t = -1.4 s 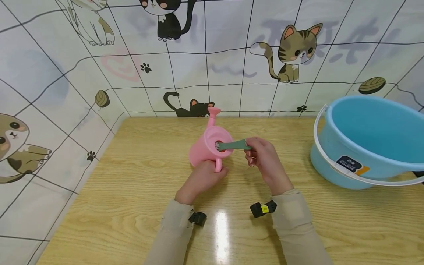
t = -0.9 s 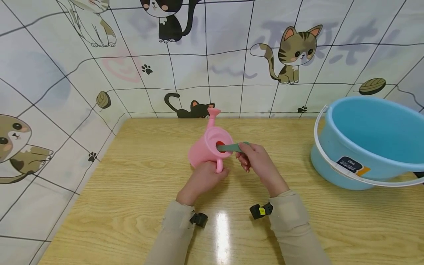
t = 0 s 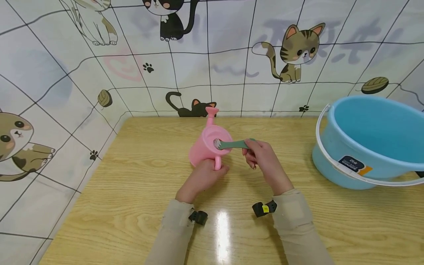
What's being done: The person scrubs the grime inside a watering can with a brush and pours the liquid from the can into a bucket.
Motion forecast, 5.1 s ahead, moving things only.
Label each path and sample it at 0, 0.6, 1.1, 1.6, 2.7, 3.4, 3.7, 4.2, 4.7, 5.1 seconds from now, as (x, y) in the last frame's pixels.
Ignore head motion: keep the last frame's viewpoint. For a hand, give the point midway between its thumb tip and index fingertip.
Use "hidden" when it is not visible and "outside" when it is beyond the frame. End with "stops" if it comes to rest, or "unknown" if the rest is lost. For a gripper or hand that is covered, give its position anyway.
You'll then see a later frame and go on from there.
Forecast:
right hand: (247, 147) (242, 148) (239, 148) (239, 148) (240, 147) (237, 149) (241, 147) stops

